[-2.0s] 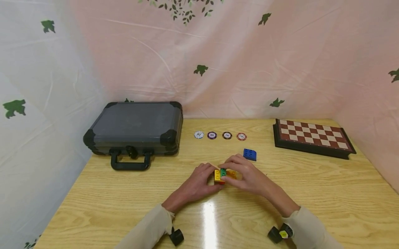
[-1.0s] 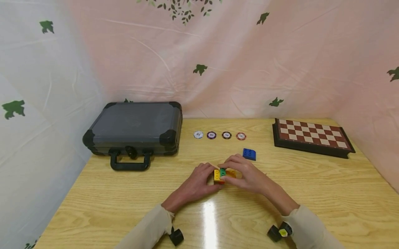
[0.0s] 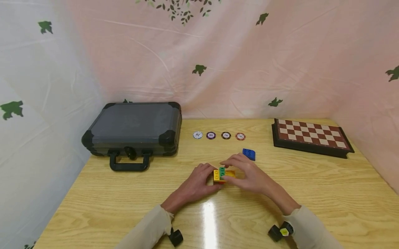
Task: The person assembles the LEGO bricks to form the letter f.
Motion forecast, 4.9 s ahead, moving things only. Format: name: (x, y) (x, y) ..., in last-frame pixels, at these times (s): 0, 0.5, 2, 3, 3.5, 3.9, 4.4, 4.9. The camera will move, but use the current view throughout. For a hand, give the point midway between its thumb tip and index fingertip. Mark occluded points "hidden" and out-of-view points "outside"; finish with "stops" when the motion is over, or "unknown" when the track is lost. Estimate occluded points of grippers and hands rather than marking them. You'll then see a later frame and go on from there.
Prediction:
blue curved LEGO brick: (249, 154) (249, 154) (248, 154) (247, 154) (245, 154) (241, 155) (237, 158) (234, 160)
right hand: (223, 171) (238, 164) (250, 154) (248, 154) (246, 154) (243, 156) (239, 160) (237, 161)

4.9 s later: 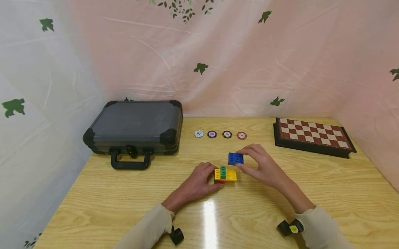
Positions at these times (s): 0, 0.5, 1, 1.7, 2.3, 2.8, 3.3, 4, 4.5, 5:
blue curved LEGO brick: (236, 159) (232, 164) (230, 167) stops
right hand: (238, 161) (235, 166) (232, 168) (230, 170) stops

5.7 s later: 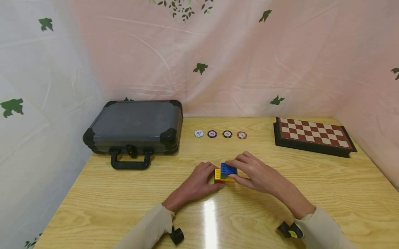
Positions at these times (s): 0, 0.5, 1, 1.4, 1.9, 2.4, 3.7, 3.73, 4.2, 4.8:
blue curved LEGO brick: (229, 169) (228, 169) (229, 169) (229, 169) (229, 169) (229, 169) (229, 165) (229, 165) (229, 158) (228, 154)
yellow, green and red LEGO assembly: (222, 177) (222, 177) (222, 178) (222, 178) (223, 178) (223, 178) (224, 175) (224, 175) (224, 171) (224, 167)
left hand: (223, 179) (222, 179) (222, 179) (222, 179) (222, 179) (222, 178) (216, 172) (216, 172) (217, 167) (218, 164)
right hand: (229, 171) (229, 171) (229, 171) (233, 169) (235, 174) (235, 177) (236, 175) (236, 174) (235, 169) (234, 164)

